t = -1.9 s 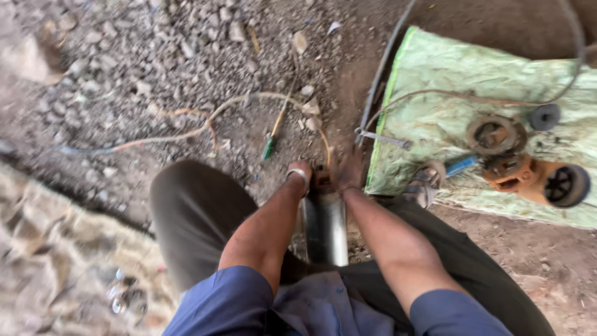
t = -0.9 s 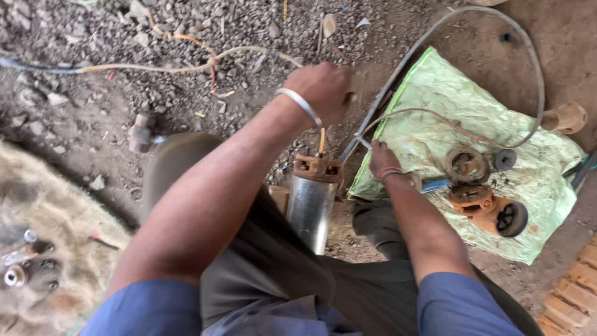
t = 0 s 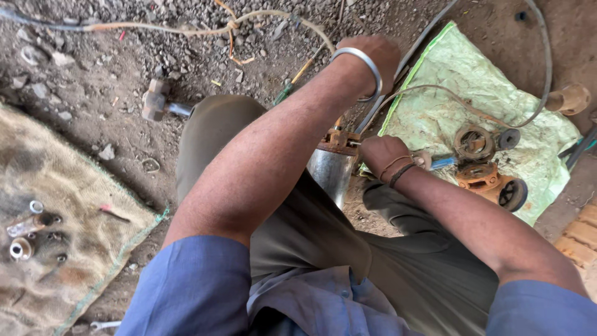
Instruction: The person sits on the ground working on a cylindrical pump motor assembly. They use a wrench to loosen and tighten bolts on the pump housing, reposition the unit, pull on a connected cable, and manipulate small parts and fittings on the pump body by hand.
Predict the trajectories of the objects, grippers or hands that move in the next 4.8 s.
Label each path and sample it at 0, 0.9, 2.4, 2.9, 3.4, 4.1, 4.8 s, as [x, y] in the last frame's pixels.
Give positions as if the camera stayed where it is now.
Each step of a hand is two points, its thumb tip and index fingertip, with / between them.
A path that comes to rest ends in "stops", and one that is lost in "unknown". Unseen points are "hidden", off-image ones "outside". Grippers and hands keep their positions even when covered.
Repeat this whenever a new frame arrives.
silver combination wrench: [358, 143] hidden [366, 142] [376, 146] [374, 145] [369, 147] [362, 144]
left hand: [381, 77]/[386, 62] [387, 70]/[385, 61] [382, 37]/[385, 23] [385, 46]/[386, 41] [365, 43]/[365, 32] [372, 58]/[369, 51] [388, 64]/[387, 55]
right hand: [373, 151]/[374, 154] [363, 146]/[346, 152] [368, 106]/[372, 79] [382, 137]/[396, 146] [385, 138]/[398, 148] [372, 141]/[376, 143] [379, 148]/[380, 150]

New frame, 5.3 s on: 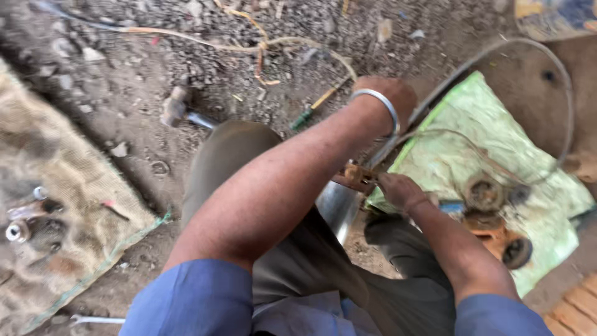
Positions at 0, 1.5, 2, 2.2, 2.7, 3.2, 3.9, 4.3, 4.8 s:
silver combination wrench: [375, 181] [381, 180] [400, 204] [382, 191] [399, 186] [400, 185] [384, 191] stops
left hand: [400, 111]/[401, 103] [404, 116]/[408, 103] [394, 115]/[400, 102] [394, 117]/[398, 105] [384, 115]/[388, 105] [391, 118]/[389, 112] [392, 119]/[389, 114] [390, 117]/[391, 111] [392, 118]/[394, 111]
right hand: [378, 177]/[374, 173] [384, 187]/[381, 179] [390, 176]/[389, 178] [365, 179]/[373, 188] [377, 180]/[388, 186] [373, 178]/[394, 180] [363, 178]/[372, 182] stops

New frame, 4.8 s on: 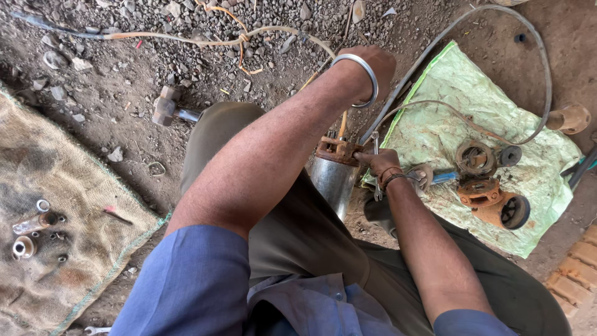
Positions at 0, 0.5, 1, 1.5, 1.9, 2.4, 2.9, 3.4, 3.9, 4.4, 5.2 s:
silver combination wrench: [377, 165] [375, 165] [373, 166] [373, 164] [377, 155] [373, 154] [374, 154] [373, 152] [372, 152] [376, 156] [372, 153]
right hand: [356, 156]/[367, 159] [356, 154]/[366, 157] [354, 154]/[366, 157] [355, 155]/[366, 157] [360, 155]/[367, 153] [356, 154]/[366, 148] [356, 155]/[366, 148] [356, 157]/[368, 150] [356, 153]/[371, 146] [358, 155]/[370, 150] [356, 153]/[372, 144]

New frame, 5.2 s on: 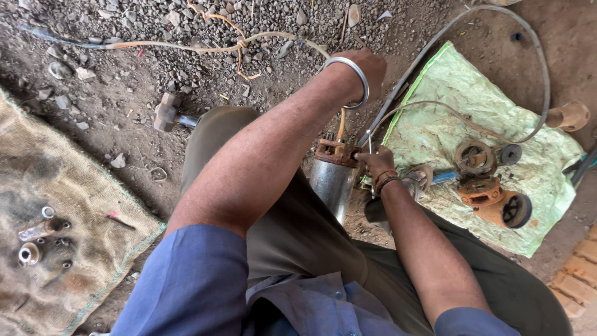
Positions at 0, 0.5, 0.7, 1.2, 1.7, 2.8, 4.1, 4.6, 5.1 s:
silver combination wrench: [371, 154] [369, 155] [373, 154] [373, 153] [374, 153] [388, 147] hidden hidden hidden
left hand: [368, 90]/[365, 85] [368, 91]/[369, 87] [369, 90]/[367, 88] [371, 91]/[373, 84] [370, 90]/[371, 85] [366, 91]/[368, 82] [369, 71]/[365, 69] [368, 70]/[367, 65] [376, 58]/[377, 60]
right hand: [355, 155]/[371, 145] [353, 155]/[363, 146] [354, 157]/[367, 151] [356, 157]/[371, 150] [356, 156]/[371, 149] [376, 149]/[380, 146] [354, 153]/[353, 156] [333, 150]/[335, 149] [354, 156]/[355, 158]

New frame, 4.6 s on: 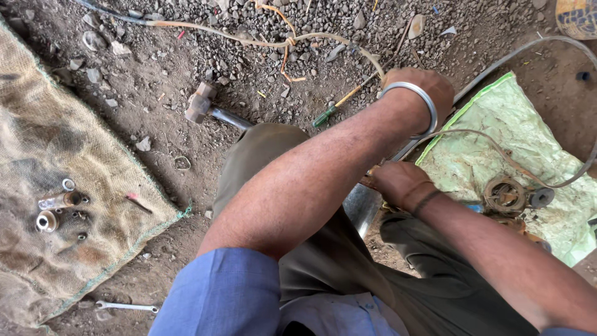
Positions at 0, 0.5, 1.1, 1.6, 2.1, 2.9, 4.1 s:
left hand: [435, 111]/[433, 103] [442, 94]/[440, 93] [450, 97]/[448, 95] [441, 106]/[440, 96] [438, 142]/[440, 130] [431, 130]/[430, 121] unknown
right hand: [370, 176]/[371, 173] [390, 186]/[389, 186] [414, 192]/[419, 193] [416, 188]/[404, 178] [421, 184]/[412, 181] [407, 188]/[406, 189] [412, 163]/[424, 151]

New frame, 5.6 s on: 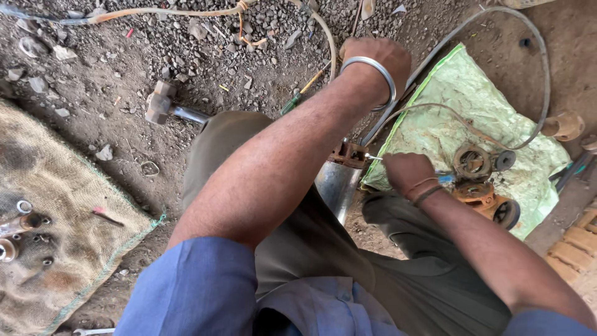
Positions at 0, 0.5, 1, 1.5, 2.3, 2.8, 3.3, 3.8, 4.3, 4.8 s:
silver combination wrench: [378, 158] [383, 149] [369, 159] [368, 158] [370, 161] [372, 162] [374, 148] [374, 146] [374, 148] [374, 151]
left hand: [392, 76]/[388, 68] [387, 74]/[384, 68] [375, 64]/[370, 57] [376, 81]/[373, 74] [391, 88]/[392, 81] [388, 83]/[386, 76] [381, 89]/[379, 81] [379, 93]/[378, 85] [380, 89]/[375, 83] [381, 92]/[380, 81]
right hand: [392, 166]/[391, 165] [360, 161]/[365, 164] [379, 162]/[380, 162] [377, 161]/[374, 155] [359, 156]/[363, 159] [385, 177]/[385, 151] [368, 153]/[371, 152] [354, 155]/[359, 157] [363, 154]/[381, 159] [361, 158]/[392, 149]

